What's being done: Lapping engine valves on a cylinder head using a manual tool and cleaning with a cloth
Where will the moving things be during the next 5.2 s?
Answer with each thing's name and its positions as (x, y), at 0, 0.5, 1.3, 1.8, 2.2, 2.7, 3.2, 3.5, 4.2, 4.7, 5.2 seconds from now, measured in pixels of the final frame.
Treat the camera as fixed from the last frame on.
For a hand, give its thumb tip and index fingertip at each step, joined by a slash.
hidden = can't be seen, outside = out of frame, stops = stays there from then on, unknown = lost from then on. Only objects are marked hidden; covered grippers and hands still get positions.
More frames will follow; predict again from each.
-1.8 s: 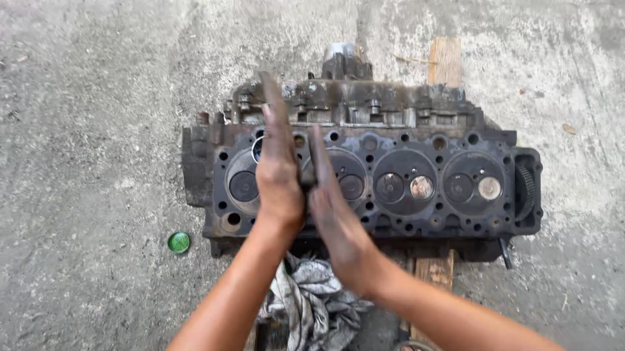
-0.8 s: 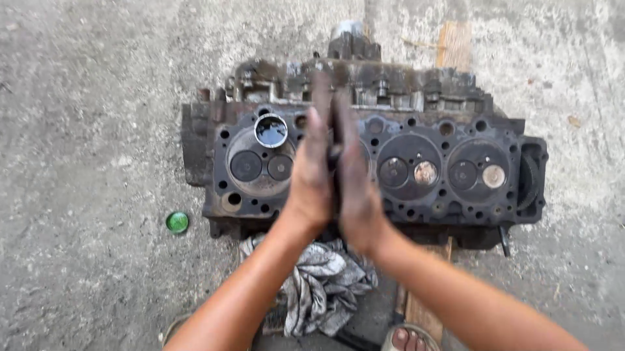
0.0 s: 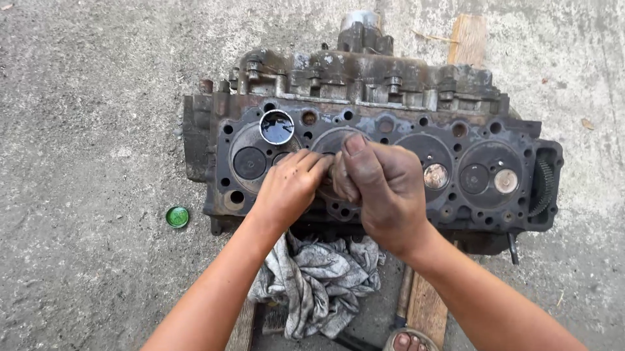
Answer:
dark valve lapping stick: (334, 174) (328, 171) (330, 164) (331, 159) (360, 159) (363, 157) (366, 154) (371, 154) (373, 140) (349, 158) (378, 155)
left hand: (318, 171)/(329, 162) (319, 166)/(331, 150) (359, 137)/(348, 75) (302, 89)/(290, 39) (346, 120)/(335, 69) (322, 95)/(321, 58) (386, 172)/(354, 103) (400, 157)/(366, 106) (374, 140)/(359, 98) (326, 104)/(319, 68) (380, 123)/(362, 83)
right hand: (355, 136)/(354, 202) (351, 103)/(340, 176) (352, 107)/(359, 50) (348, 167)/(340, 109) (366, 123)/(354, 81) (364, 155)/(328, 103) (366, 87)/(353, 60) (367, 113)/(351, 79) (379, 84)/(369, 51) (354, 154)/(330, 110) (364, 129)/(345, 103)

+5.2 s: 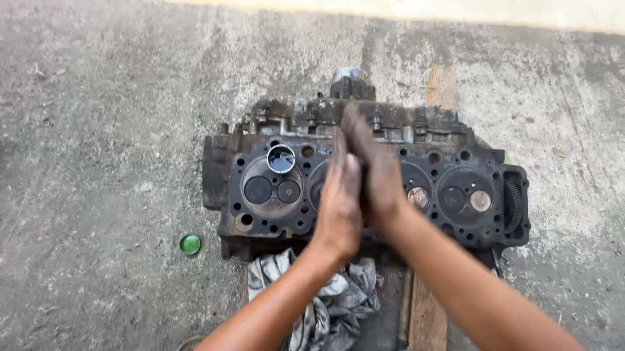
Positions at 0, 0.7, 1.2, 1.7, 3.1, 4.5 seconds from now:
dark valve lapping stick: (362, 175) (334, 175) (352, 153) (342, 168) (327, 171) (331, 176)
left hand: (358, 148)/(347, 121) (323, 135)/(326, 105) (322, 141)/(316, 111) (321, 128)/(342, 95) (307, 146)/(305, 108) (301, 150)/(298, 111)
right hand: (349, 154)/(335, 137) (345, 164)/(319, 135) (337, 143)/(323, 112) (355, 148)/(318, 131) (344, 153)/(321, 128) (342, 170)/(323, 139)

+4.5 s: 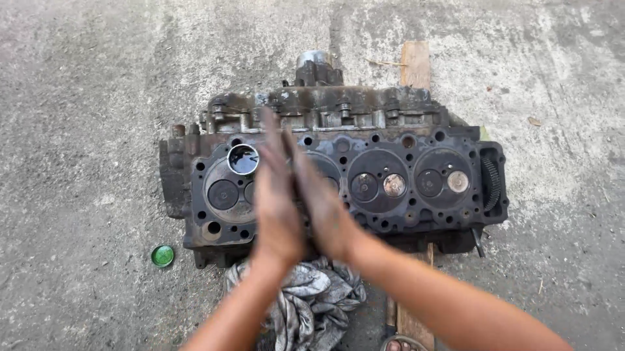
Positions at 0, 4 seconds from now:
dark valve lapping stick: (293, 175) (322, 170)
left hand: (247, 154)/(252, 107) (293, 165)/(284, 117)
right hand: (302, 169)/(285, 134) (321, 153)/(297, 118)

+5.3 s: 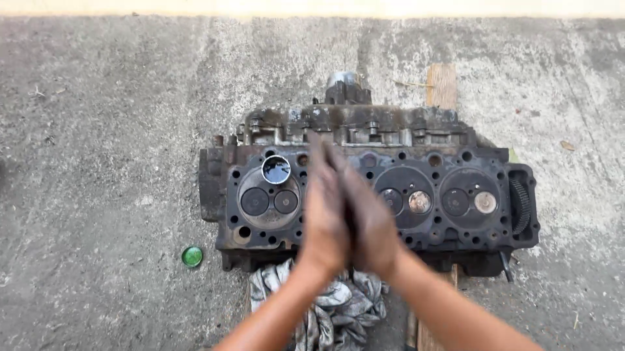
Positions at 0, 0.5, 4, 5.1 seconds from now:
dark valve lapping stick: (348, 210) (322, 177) (331, 192) (331, 192)
dirty grey cloth: (332, 310) (332, 310) (357, 255) (395, 249)
left hand: (317, 157)/(325, 130) (285, 142)/(291, 103) unknown
right hand: (349, 158)/(331, 129) (341, 182)/(325, 142) (360, 217)/(359, 192) (422, 190)/(440, 162)

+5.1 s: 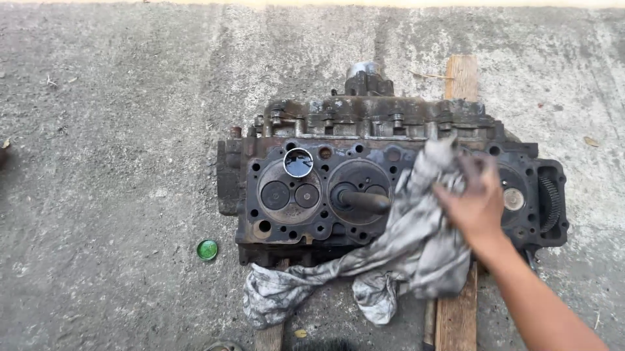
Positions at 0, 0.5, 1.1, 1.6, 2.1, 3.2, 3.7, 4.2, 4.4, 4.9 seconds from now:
dirty grey cloth: (405, 249) (378, 243) (376, 244) (426, 244) (338, 261) (438, 237) (356, 268) (358, 266) (358, 267) (363, 252)
small metal tin of lapping compound: (298, 162) (298, 162) (298, 162) (285, 157) (263, 169) (279, 155) (443, 148) (447, 150) stops
right hand: (432, 189)/(451, 161) (358, 187)/(337, 173) (347, 189)/(341, 164) (504, 177)/(530, 154) (353, 270)/(349, 248) (507, 184)/(540, 165) (373, 269)/(371, 266) (370, 277)/(369, 271) (369, 274)/(369, 269) (360, 263)/(369, 228)

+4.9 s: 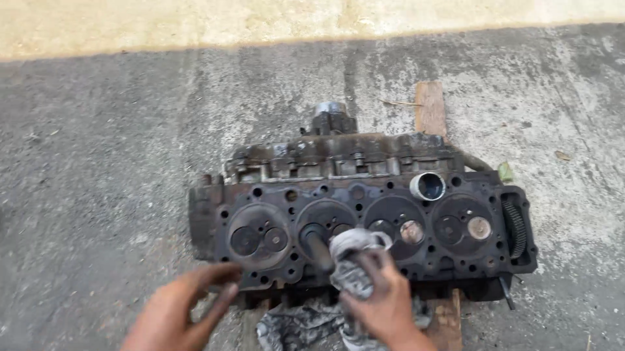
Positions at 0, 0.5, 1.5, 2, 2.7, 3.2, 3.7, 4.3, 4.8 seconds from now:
dirty grey cloth: (347, 288) (230, 281) (253, 254) (236, 260) (257, 328) outside outside outside (245, 331)
left hand: (236, 294)/(237, 275) (245, 271)/(187, 211) (241, 236)/(237, 189) (233, 241)/(216, 186) outside/(205, 315) (290, 301)/(294, 292) outside/(254, 347) outside/(168, 350) outside/(222, 331)
right hand: (345, 297)/(354, 260) (325, 330)/(309, 303) (355, 327)/(342, 321) (368, 326)/(355, 322) (367, 293)/(341, 294) (376, 238)/(355, 214) outside/(313, 340) outside (298, 350)/(289, 337)

